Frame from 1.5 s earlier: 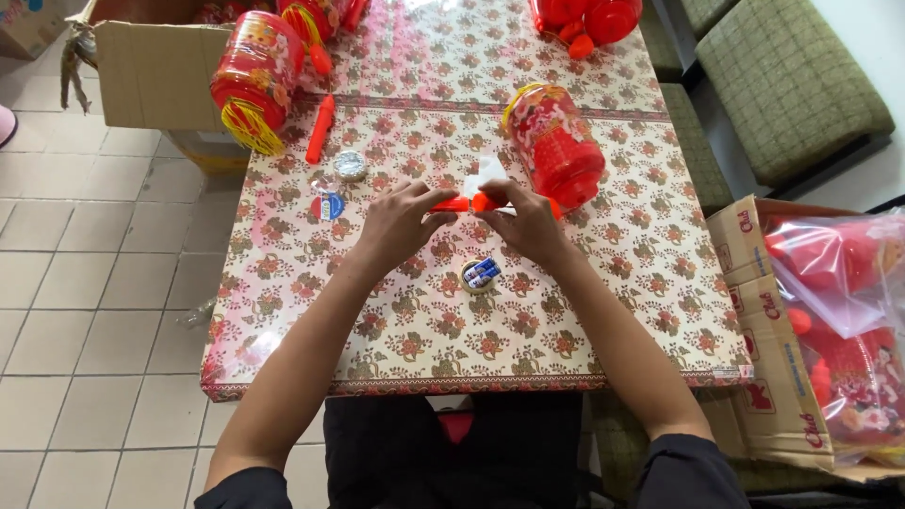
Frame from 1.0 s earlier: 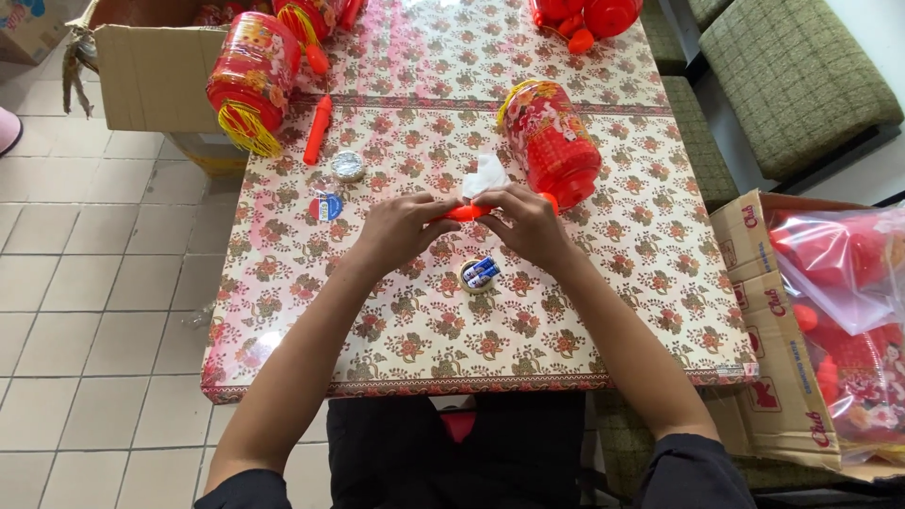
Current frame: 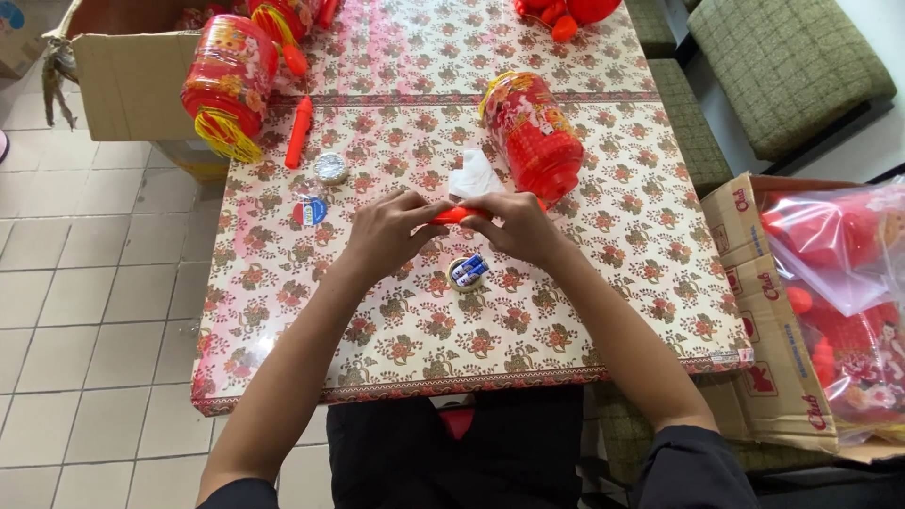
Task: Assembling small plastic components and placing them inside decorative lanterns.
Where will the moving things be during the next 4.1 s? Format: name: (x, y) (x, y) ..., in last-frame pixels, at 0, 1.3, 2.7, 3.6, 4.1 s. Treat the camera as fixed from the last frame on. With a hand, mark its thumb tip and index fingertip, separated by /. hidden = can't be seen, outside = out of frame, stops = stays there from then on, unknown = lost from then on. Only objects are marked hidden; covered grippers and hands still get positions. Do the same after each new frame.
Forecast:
red plastic lantern handle: (450, 215) (451, 190) (459, 195) (448, 193) (450, 192)
left hand: (443, 227)/(449, 205) (414, 187)/(418, 178) (422, 195)/(423, 192) (419, 193)/(424, 190) (423, 195)/(425, 180)
right hand: (461, 221)/(460, 206) (474, 200)/(476, 194) (483, 202)/(484, 193) stops

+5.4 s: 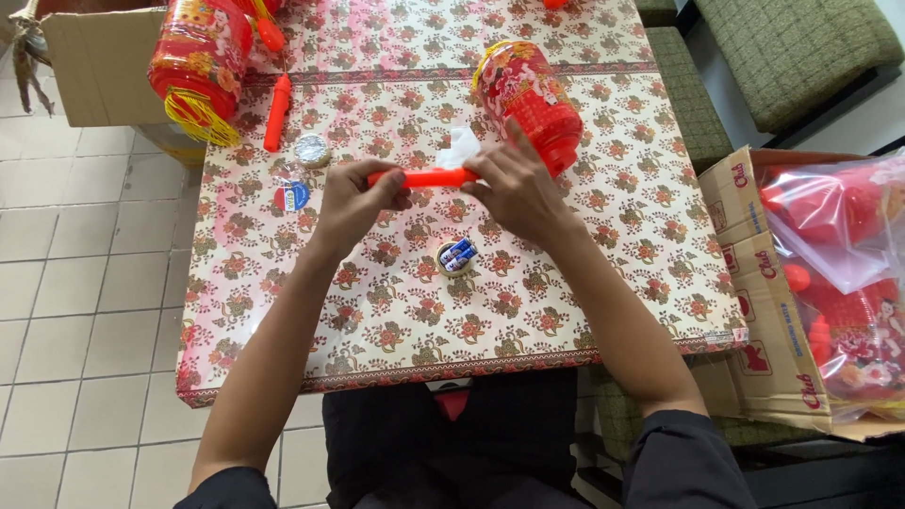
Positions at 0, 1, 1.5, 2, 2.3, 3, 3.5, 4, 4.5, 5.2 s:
red lantern with yellow tassel: (529, 100) (529, 100) (529, 100) (547, 94) (521, 61) (363, 124) (333, 88) (293, 80) (323, 91) (289, 91)
red plastic lantern handle: (423, 178) (370, 165) (375, 184) (342, 156) stops
white tissue: (458, 147) (457, 177) (566, 119) (587, 115) (567, 112) (435, 101) (400, 161) (416, 82) (424, 83) (361, 144)
left hand: (400, 174)/(405, 174) (347, 158)/(352, 167) (367, 162)/(359, 168) (528, 93)/(494, 98) (460, 128)/(459, 64) (410, 198)/(387, 136) (353, 153)/(366, 115) (364, 148)/(382, 110) (368, 164)/(371, 117) (314, 131)/(355, 112)
right hand: (451, 190)/(461, 168) (486, 197)/(481, 188) (595, 103)/(586, 110) (605, 103)/(612, 109) (584, 110)/(594, 115) (449, 163)/(444, 80) (419, 205)/(403, 150) (410, 171)/(409, 81) (427, 118)/(441, 51) (384, 167)/(358, 142)

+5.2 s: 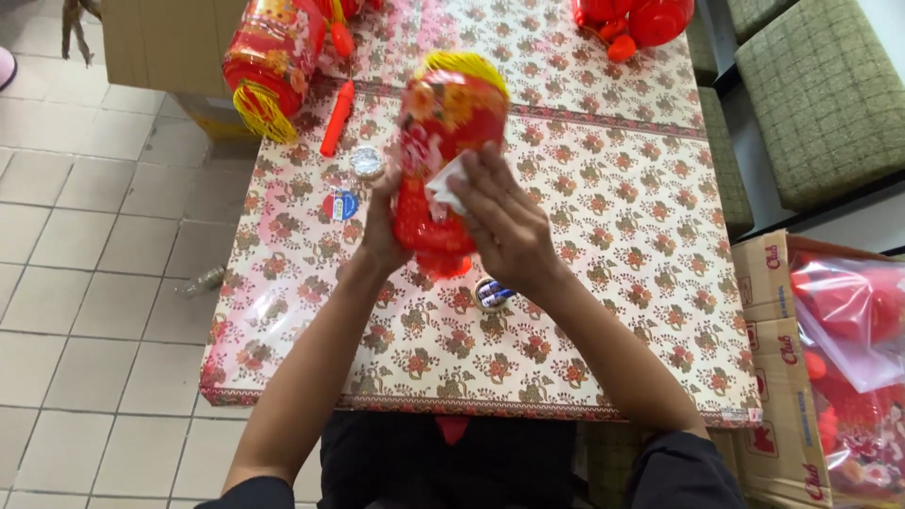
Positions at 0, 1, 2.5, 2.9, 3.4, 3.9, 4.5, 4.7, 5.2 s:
red lantern with yellow tassel: (447, 163) (466, 193) (455, 178) (464, 197) (462, 200) (461, 199) (475, 216) (469, 195) (446, 189)
white tissue: (448, 185) (504, 150) (507, 145) (484, 157) (516, 146) (463, 169) (532, 138) (495, 150) (500, 162)
left hand: (396, 159)/(434, 144) (434, 195)/(445, 139) (404, 164)/(452, 160) (412, 162)/(464, 153) (411, 172)/(464, 162) (451, 199)/(428, 131) (458, 210)/(469, 161) (438, 181)/(436, 120) (414, 175)/(433, 155)
right hand: (465, 211)/(447, 184) (511, 184)/(532, 110) (478, 198)/(489, 124) (487, 188)/(514, 123) (516, 165)/(466, 105) (468, 195)/(474, 133) (532, 174)/(555, 104) (500, 184)/(522, 114) (480, 202)/(488, 136)

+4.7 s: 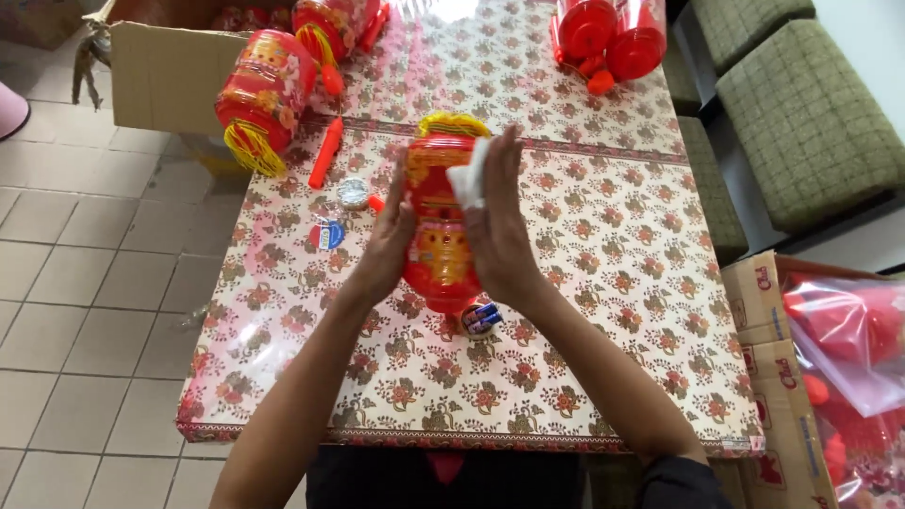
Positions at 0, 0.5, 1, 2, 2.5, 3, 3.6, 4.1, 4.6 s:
red lantern with yellow tassel: (444, 219) (422, 214) (376, 185) (378, 178) (456, 218) (390, 188) (442, 229) (426, 209) (408, 193)
white tissue: (470, 175) (474, 187) (422, 223) (420, 227) (519, 158) (421, 222) (481, 184) (462, 186) (463, 193)
left hand: (410, 206)/(412, 149) (390, 201)/(412, 182) (303, 181)/(389, 150) (367, 185)/(372, 158) (431, 223)/(449, 185) (358, 187)/(363, 147) (431, 239)/(404, 150) (382, 202)/(438, 184) (373, 196)/(402, 169)
right hand: (475, 208)/(494, 141) (454, 226)/(463, 163) (426, 255)/(438, 190) (413, 262)/(437, 182) (512, 190)/(535, 127) (432, 251)/(436, 187) (481, 215)/(503, 150) (466, 215)/(472, 150) (456, 208)/(421, 205)

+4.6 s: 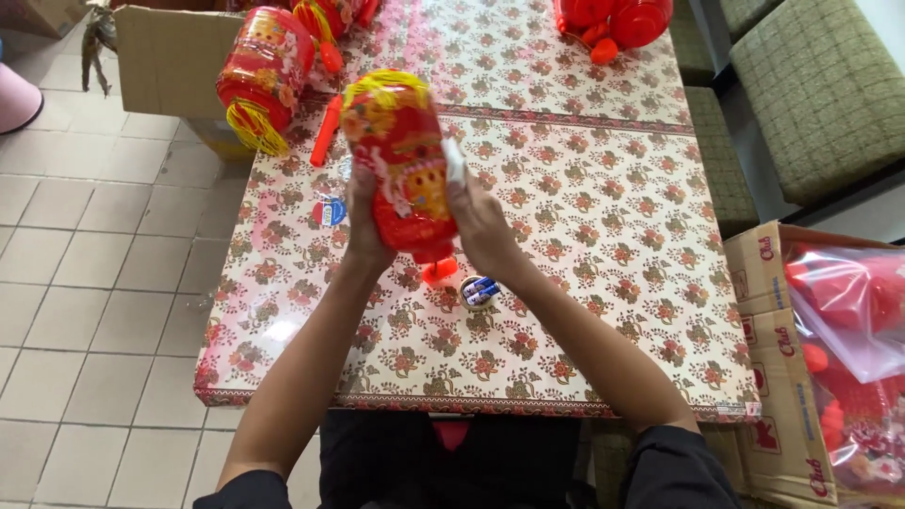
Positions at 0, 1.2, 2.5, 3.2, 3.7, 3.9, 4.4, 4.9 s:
red lantern with yellow tassel: (402, 164) (374, 149) (501, 100) (489, 121) (486, 142) (488, 147) (498, 151) (498, 161)
red plastic lantern handle: (384, 175) (384, 175) (384, 175) (400, 185) (415, 181) (425, 168) (438, 173) (453, 215)
white tissue: (454, 163) (498, 189) (517, 202) stops
left hand: (367, 167)/(396, 142) (320, 150)/(369, 130) (471, 284)/(465, 197) (417, 221)/(434, 191) (420, 204)/(444, 194) (433, 197)/(451, 194) (453, 200)/(462, 192) (456, 206)/(467, 201)
right hand: (446, 176)/(415, 176) (505, 205)/(505, 186) (525, 137)/(534, 109) (518, 150)/(527, 113) (516, 165)/(518, 133) (523, 169)/(517, 142) (557, 155)/(499, 167) (557, 172)/(496, 173)

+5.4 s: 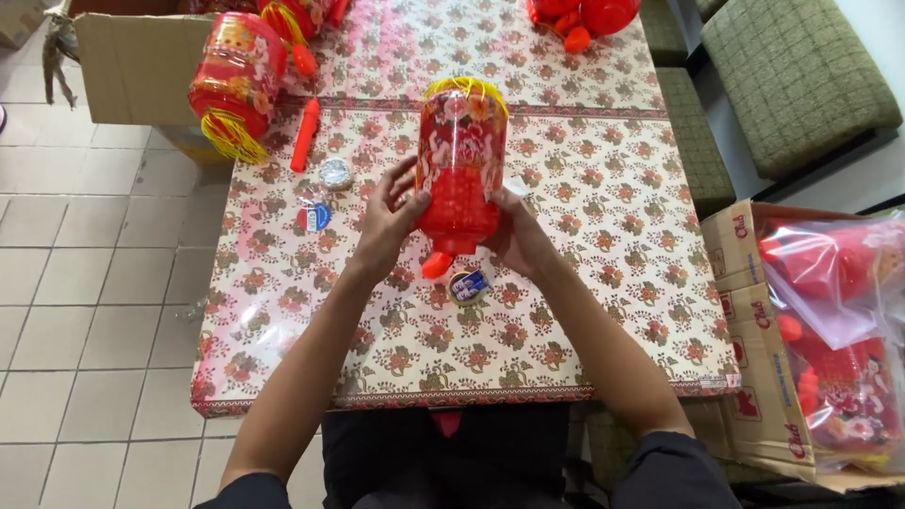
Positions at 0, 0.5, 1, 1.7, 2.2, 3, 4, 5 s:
red lantern with yellow tassel: (461, 163) (509, 152) (615, 185) stops
red plastic lantern handle: (450, 187) (465, 153) (577, 177) (571, 188) stops
red lantern with yellow tassel: (238, 76) (238, 76) (238, 76) (238, 76) (247, 74) (344, 103) (453, 131) (463, 142)
red plastic lantern handle: (304, 136) (304, 136) (304, 136) (304, 136) (304, 136) hidden (432, 207) (437, 208)
left hand: (432, 191)/(416, 156) (485, 165)/(458, 136) (611, 199)/(588, 182) (564, 180)/(552, 161) (279, 91)/(194, 48) (329, 161)/(297, 70) (421, 220)/(423, 203) (432, 220)/(431, 205)
right hand: (485, 177)/(461, 179) (544, 156)/(546, 133) (660, 185)/(655, 169) (655, 193)/(655, 176) (672, 191)/(664, 178) (501, 181)/(504, 156) (460, 177)/(506, 106) (466, 216)/(462, 201)

